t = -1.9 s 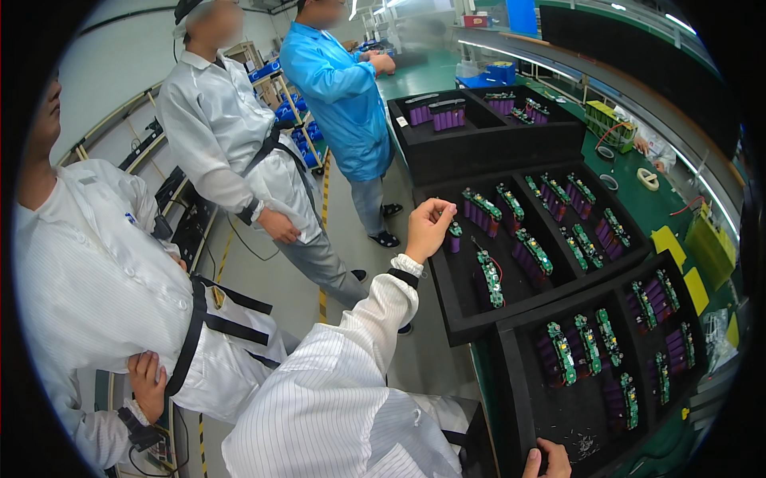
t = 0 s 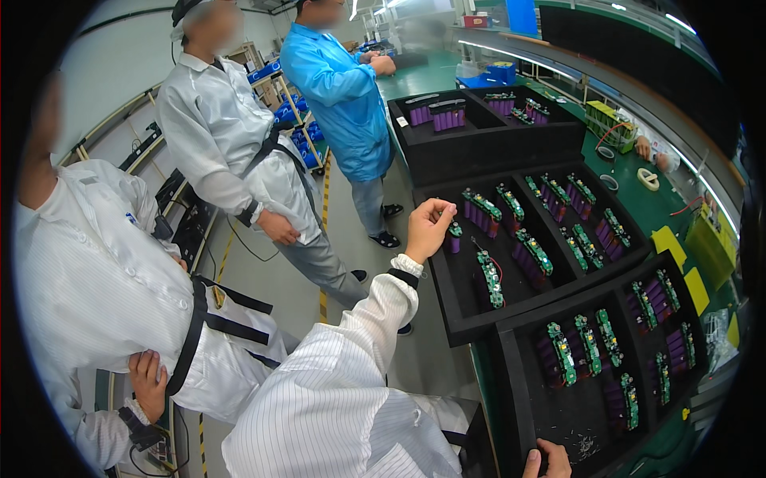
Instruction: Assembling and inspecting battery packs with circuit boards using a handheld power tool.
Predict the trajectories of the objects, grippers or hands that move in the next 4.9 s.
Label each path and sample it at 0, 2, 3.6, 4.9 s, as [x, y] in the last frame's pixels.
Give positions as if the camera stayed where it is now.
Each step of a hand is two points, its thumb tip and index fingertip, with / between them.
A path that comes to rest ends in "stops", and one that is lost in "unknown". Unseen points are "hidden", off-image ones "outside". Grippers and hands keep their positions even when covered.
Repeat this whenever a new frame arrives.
left hand: [452, 206]/[452, 211] [452, 205]/[452, 210] [478, 206]/[474, 211] [425, 111]/[393, 95]
right hand: [537, 451]/[541, 441] [536, 451]/[540, 442] [598, 442]/[603, 439] [543, 446]/[545, 437]

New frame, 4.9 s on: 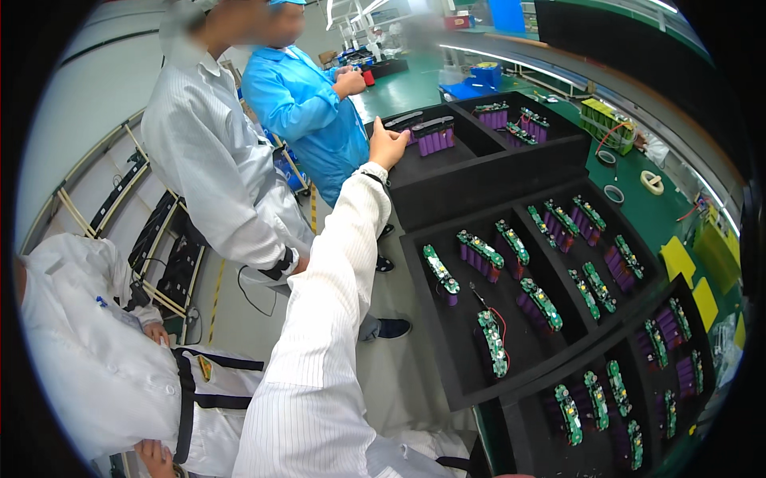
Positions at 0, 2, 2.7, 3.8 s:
left hand: [409, 132]/[371, 116] [412, 141]/[387, 124] [407, 140]/[381, 124] [405, 141]/[380, 125]

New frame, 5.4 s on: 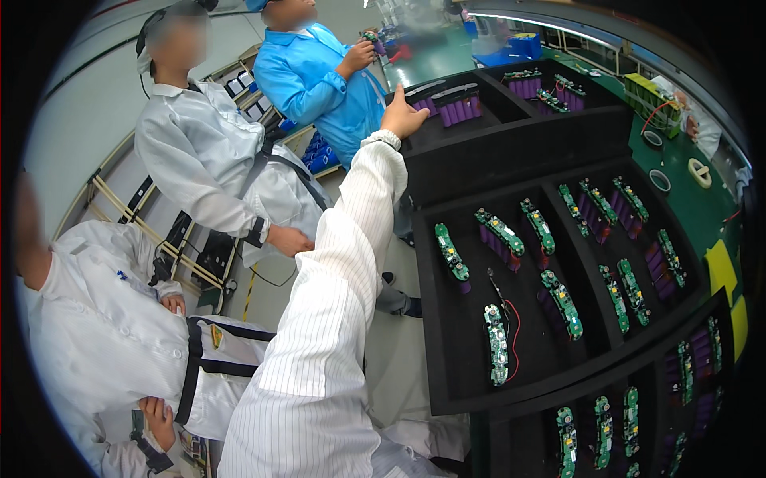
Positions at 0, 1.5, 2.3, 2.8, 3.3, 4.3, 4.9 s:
left hand: [427, 112]/[392, 85] [411, 118]/[381, 94] [412, 119]/[383, 94] [412, 116]/[372, 92] [417, 108]/[383, 82] [411, 110]/[404, 111] [393, 117]/[388, 119]

